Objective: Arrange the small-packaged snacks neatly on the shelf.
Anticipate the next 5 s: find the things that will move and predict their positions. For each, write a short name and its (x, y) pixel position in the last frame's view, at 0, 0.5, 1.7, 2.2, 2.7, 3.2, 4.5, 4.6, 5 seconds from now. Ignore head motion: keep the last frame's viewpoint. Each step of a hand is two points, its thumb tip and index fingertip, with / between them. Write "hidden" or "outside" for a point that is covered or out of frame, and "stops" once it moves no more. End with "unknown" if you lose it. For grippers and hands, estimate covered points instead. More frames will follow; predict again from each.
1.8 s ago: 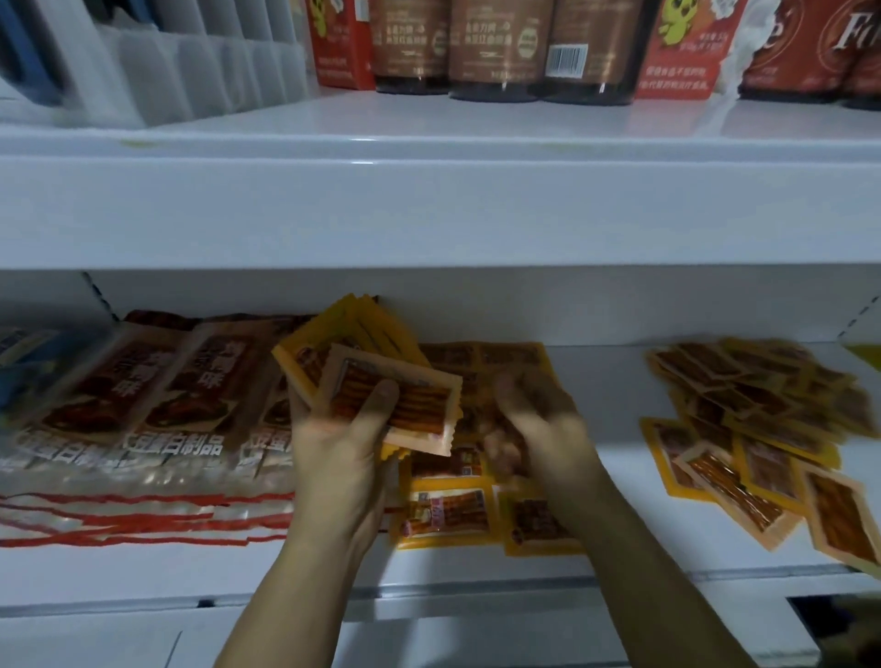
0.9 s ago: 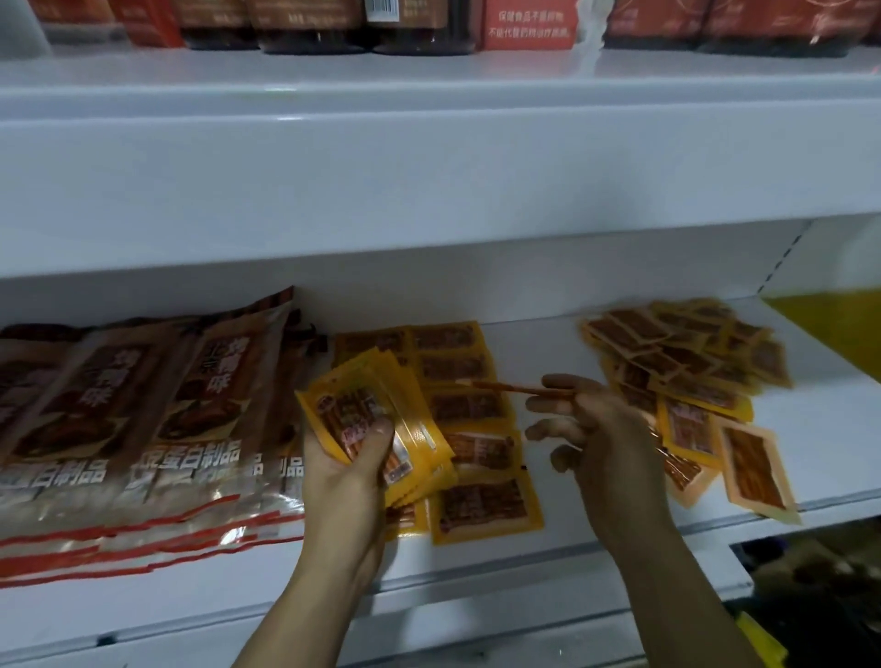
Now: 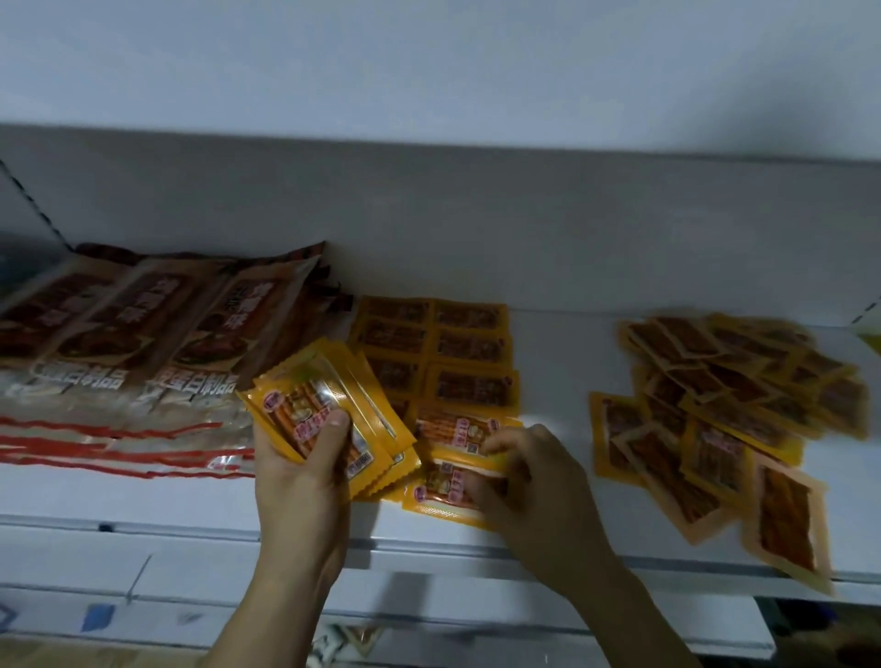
stack of yellow snack packets: (330, 419) (318, 434) (276, 460) (272, 497) (256, 515) (246, 511) (234, 545) (239, 546) (304, 560)
small yellow snack packet: hidden hidden hidden (373, 454) (391, 388) (314, 419) hidden hidden hidden
small yellow snack packet: hidden hidden hidden hidden hidden (325, 474) (366, 406) stops
small yellow snack packet: hidden hidden hidden hidden hidden hidden (257, 538) (260, 538) (355, 528)
left hand: (341, 414)/(306, 380) (326, 427)/(300, 394) (297, 449)/(282, 407) (256, 469)/(273, 432) (240, 494)/(259, 455) (236, 498)/(261, 468) (225, 533)/(243, 491) (231, 533)/(248, 491) (304, 526)/(323, 495)
right hand: (469, 475)/(486, 455) (470, 457)/(468, 441) (275, 514)/(328, 477) (409, 464)/(401, 455) (385, 387)/(412, 359) (291, 523)/(306, 517) (373, 411)/(381, 396) (350, 435)/(344, 438) (406, 513)/(384, 508)

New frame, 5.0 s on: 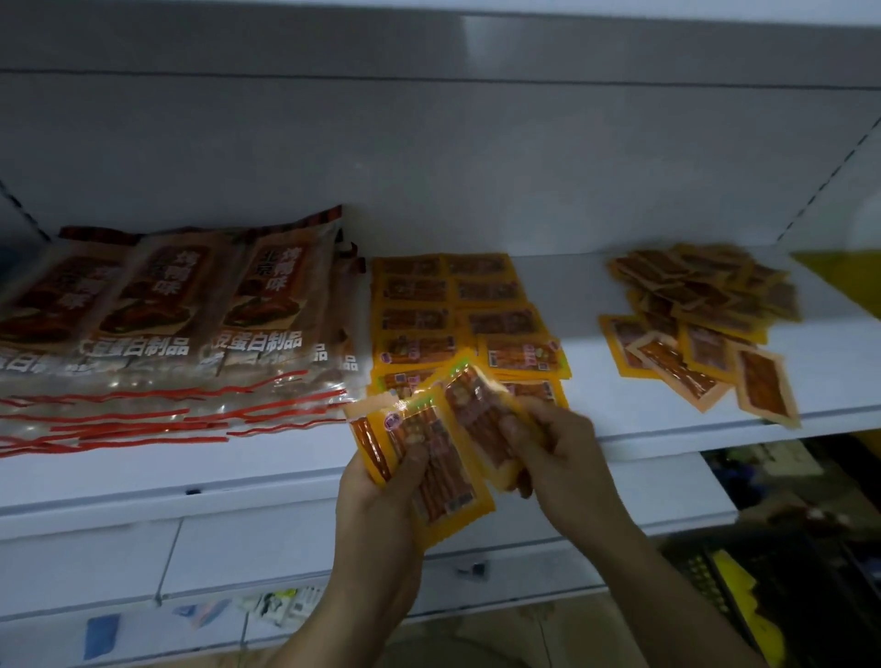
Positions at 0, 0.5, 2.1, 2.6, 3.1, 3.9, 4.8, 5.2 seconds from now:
small yellow snack packet: (485, 417) (518, 395) (530, 391) stops
small yellow snack packet: hidden hidden (487, 339) (524, 310) (559, 290) stops
loose pile of snack packets: (702, 314) (702, 314) (702, 314) (702, 314) (702, 314) (696, 316) (695, 288) (687, 288)
left hand: (418, 438)/(426, 412) (441, 448)/(447, 421) (522, 356)/(509, 330) (528, 337)/(522, 297) (552, 340)/(554, 316) (693, 327)/(692, 319) (719, 246)/(698, 261) (692, 253)/(696, 259)
right hand: (502, 413)/(484, 412) (530, 383)/(544, 366) (567, 256)/(569, 255) (567, 237)/(558, 275) (589, 280)/(589, 300) (729, 420)/(723, 348) (730, 320)/(719, 276) (724, 324)/(726, 281)

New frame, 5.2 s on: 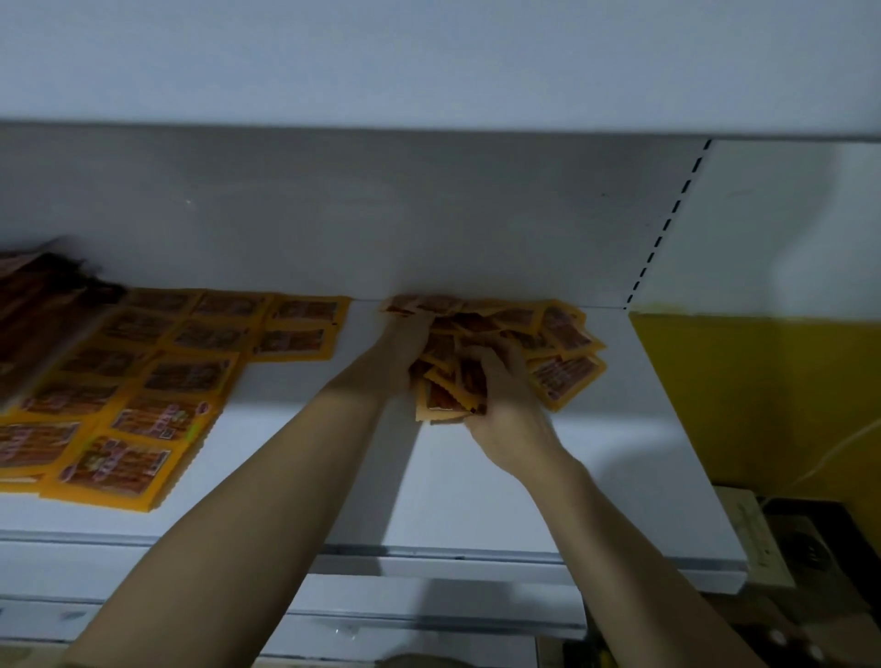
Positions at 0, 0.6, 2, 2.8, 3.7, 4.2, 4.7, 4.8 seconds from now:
stack of yellow snack packets: hidden hidden (322, 450) (184, 468) (90, 427) (99, 423) (149, 443) (152, 445)
small yellow snack packet: hidden hidden hidden (276, 338) (351, 302) (275, 304) (291, 304) (291, 304)
small yellow snack packet: hidden hidden (318, 407) (194, 418) (69, 379) (90, 372) (172, 392) (183, 384)
left hand: (437, 314)/(451, 321) (416, 340)/(427, 323) (328, 425)/(318, 363) (191, 439)/(196, 358) (65, 391)/(74, 339) (89, 385)/(85, 333) (151, 417)/(184, 374) (149, 430)/(193, 374)
right hand: (453, 407)/(462, 354) (479, 403)/(464, 362) (374, 348)/(368, 348) (260, 315)/(248, 331) (331, 290)/(347, 302) (208, 302)/(208, 301) (171, 370)/(201, 359) (198, 352)/(207, 358)

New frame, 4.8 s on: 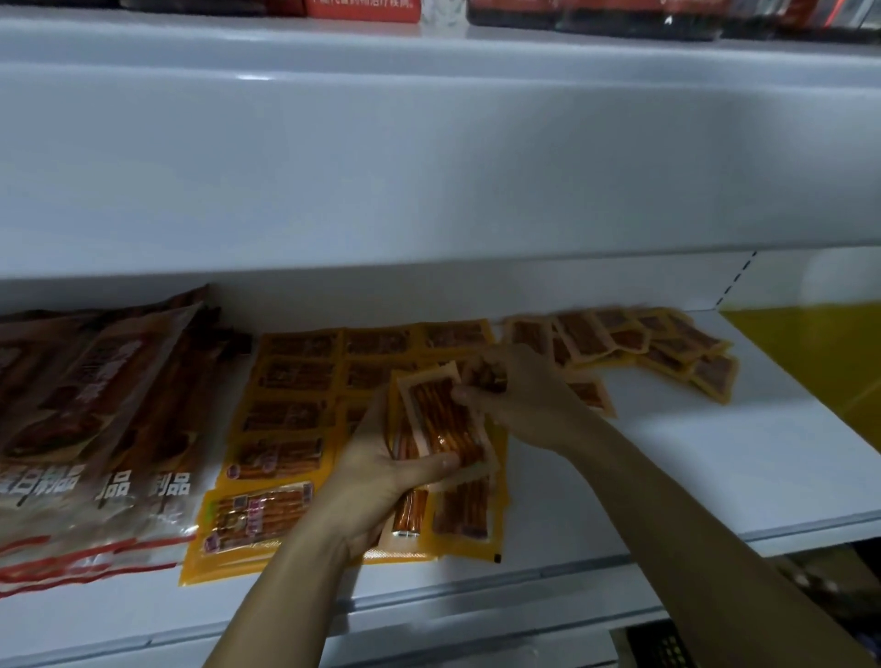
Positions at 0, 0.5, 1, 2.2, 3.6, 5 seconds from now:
stack of yellow snack packets: (443, 489) (426, 462) (383, 451) (369, 473) (441, 474) (379, 449)
small yellow snack packet: (446, 424) (461, 371) (491, 311) (460, 366) stops
small yellow snack packet: hidden hidden hidden hidden (477, 446) (477, 410)
left hand: (465, 473)/(435, 414) (448, 457)/(412, 390) (401, 450)/(358, 383) (378, 470)/(345, 394) (449, 431)/(419, 393) (388, 412)/(340, 380)
right hand: (452, 390)/(464, 395) (511, 350)/(489, 337) (506, 333)/(505, 323) (481, 355)/(482, 342) (507, 410)/(532, 411) (501, 396)/(502, 402)

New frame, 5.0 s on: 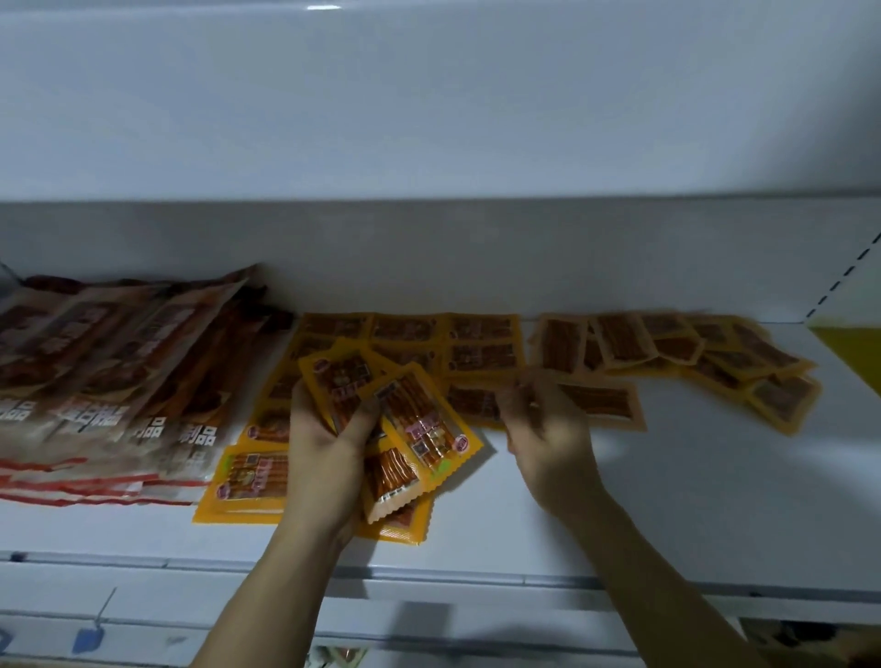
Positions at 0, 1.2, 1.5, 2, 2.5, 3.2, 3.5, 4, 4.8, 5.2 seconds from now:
stack of yellow snack packets: (369, 427) (360, 420) (370, 418) (369, 391) (344, 396) (418, 422) hidden hidden hidden hidden
small yellow snack packet: (423, 424) (487, 399) stops
small yellow snack packet: (390, 479) (403, 469) (411, 463) (454, 445) (497, 454) (477, 455) (467, 455) hidden hidden hidden
small yellow snack packet: hidden hidden hidden hidden hidden (432, 423) (505, 402) (484, 446) (495, 444) (495, 444)
small yellow snack packet: hidden hidden hidden hidden hidden hidden (392, 427) (371, 443) (504, 515) (481, 517)
left hand: (380, 392)/(342, 357) (359, 401)/(316, 366) (372, 399)/(332, 364) (391, 392)/(344, 359) (356, 400)/(317, 366) (431, 424)/(418, 396) (385, 414)/(391, 402) (363, 428)/(375, 419) (444, 459)/(453, 450) (428, 466)/(442, 467)
right hand: (499, 391)/(504, 397) (496, 410)/(533, 446) (503, 409)/(535, 441) (475, 458)/(480, 451) (573, 477)/(516, 449) (470, 428)/(472, 423) (530, 403)/(520, 386) (495, 417)/(492, 413) (531, 506)/(557, 487) (528, 497)/(538, 494)

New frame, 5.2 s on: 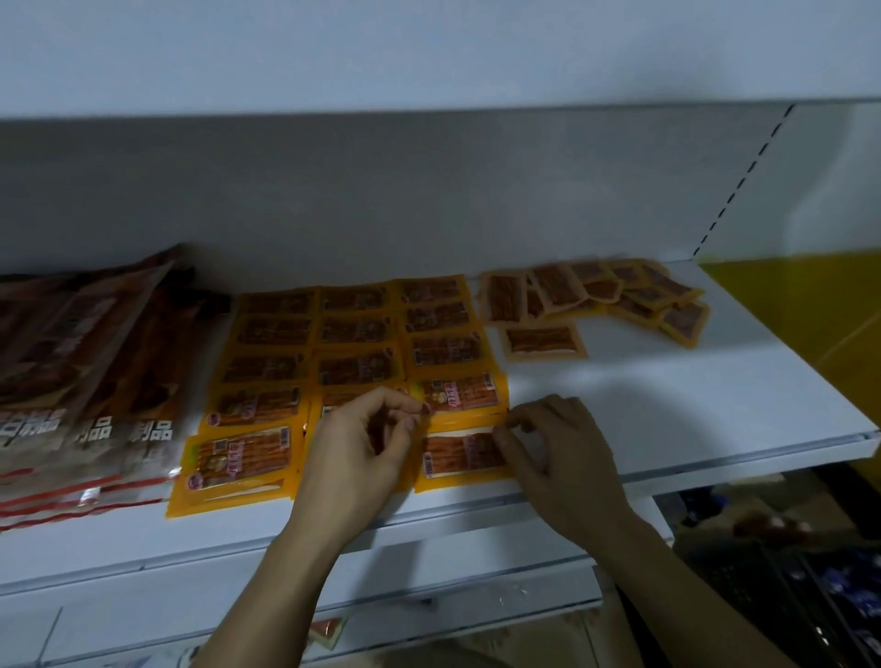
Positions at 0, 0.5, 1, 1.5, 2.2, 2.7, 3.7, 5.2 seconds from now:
loose pile of snack packets: (596, 293) (596, 293) (601, 290) (620, 285) (645, 287) (646, 289) (681, 289) (620, 291)
small bunch of yellow snack packets: hidden hidden hidden hidden hidden (585, 284) (555, 359) (588, 350)
left hand: (409, 417)/(424, 415) (450, 404)/(467, 400) (563, 272)/(517, 272) (629, 293)/(546, 267) (638, 300)/(615, 271) (575, 270)/(567, 234) (554, 345)/(538, 315) (593, 342)/(558, 308)
right hand: (501, 429)/(508, 426) (571, 365)/(568, 339) (662, 289)/(656, 277) (657, 276)/(660, 263) (658, 289)/(646, 260) (663, 291)/(650, 267) (559, 317)/(563, 334) (604, 296)/(588, 263)

